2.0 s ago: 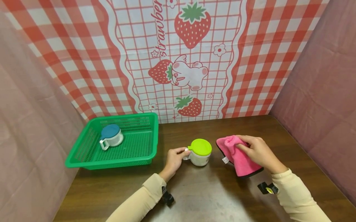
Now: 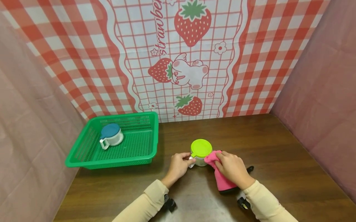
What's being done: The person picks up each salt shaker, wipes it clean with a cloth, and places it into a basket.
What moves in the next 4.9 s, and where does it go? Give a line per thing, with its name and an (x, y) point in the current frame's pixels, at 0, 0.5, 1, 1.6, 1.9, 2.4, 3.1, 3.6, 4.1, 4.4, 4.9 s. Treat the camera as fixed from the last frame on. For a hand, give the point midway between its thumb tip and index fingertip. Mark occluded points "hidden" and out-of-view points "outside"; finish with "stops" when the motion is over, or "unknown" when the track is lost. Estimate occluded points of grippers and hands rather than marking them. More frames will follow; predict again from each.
pink cloth with black trim: (222, 173) (218, 175) (215, 177) (216, 179) (217, 180) (215, 180) (211, 182) (207, 180) (206, 182) (212, 180) (213, 181)
right hand: (219, 159) (215, 162) (212, 166) (211, 168) (213, 168) (212, 167) (209, 168) (206, 166) (203, 166) (212, 165) (216, 166)

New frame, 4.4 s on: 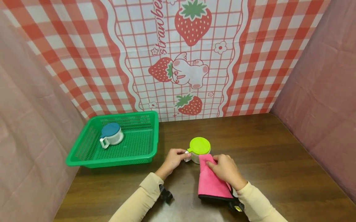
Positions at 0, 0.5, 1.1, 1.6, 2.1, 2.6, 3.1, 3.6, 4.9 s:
pink cloth with black trim: (211, 179) (213, 181) (204, 181) (213, 176) (227, 163) (224, 164) (214, 175) (213, 174) (221, 166)
right hand: (212, 164) (216, 165) (209, 167) (216, 161) (227, 146) (223, 148) (214, 160) (215, 159) (216, 151)

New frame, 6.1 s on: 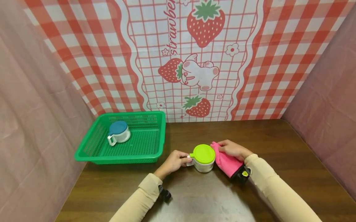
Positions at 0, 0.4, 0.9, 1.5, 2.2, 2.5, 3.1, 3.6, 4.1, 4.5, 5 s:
salt shaker with lime green lid: (204, 158) (205, 162) (207, 170) (208, 172) (208, 173) (208, 173) (207, 173) (208, 173) (207, 170) stops
pink cloth with black trim: (227, 161) (224, 158) (218, 157) (212, 155) (216, 158) (222, 160) (233, 168) (236, 173) (234, 171) (230, 164) (223, 157)
right hand: (217, 148) (212, 149) (207, 154) (204, 158) (209, 158) (212, 158) (221, 160) (222, 162) (221, 159) (216, 155) (210, 153)

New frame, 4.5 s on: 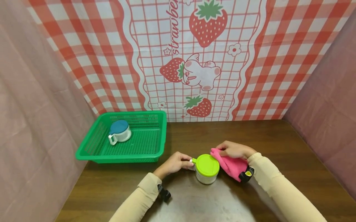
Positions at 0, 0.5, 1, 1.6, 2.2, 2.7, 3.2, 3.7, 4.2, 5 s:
pink cloth with black trim: (231, 164) (224, 157) (214, 153) (214, 154) (224, 159) (231, 166) (232, 173) (233, 182) (235, 185) (236, 182)
right hand: (217, 155) (211, 153) (205, 153) (203, 154) (210, 153) (217, 155) (222, 158) (225, 164) (227, 165) (230, 161)

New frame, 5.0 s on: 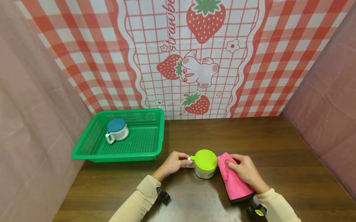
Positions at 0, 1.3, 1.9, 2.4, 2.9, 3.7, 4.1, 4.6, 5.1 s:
pink cloth with black trim: (234, 179) (233, 165) (225, 162) (224, 163) (223, 167) (218, 165) (221, 162) (227, 164) (230, 169)
right hand: (229, 159) (223, 150) (212, 157) (214, 160) (210, 163) (203, 151) (207, 148) (214, 150) (218, 156)

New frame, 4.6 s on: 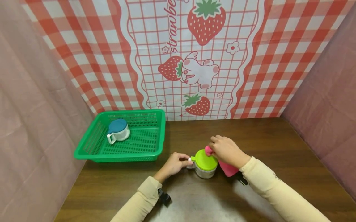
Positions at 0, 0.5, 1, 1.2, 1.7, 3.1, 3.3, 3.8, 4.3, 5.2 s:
pink cloth with black trim: (227, 165) (230, 169) (228, 174) (225, 175) (217, 173) (219, 162) (223, 162) (229, 169) (226, 175) (214, 168)
right hand: (215, 150) (219, 156) (216, 160) (212, 162) (203, 161) (208, 149) (212, 149) (218, 156) (213, 162) (202, 154)

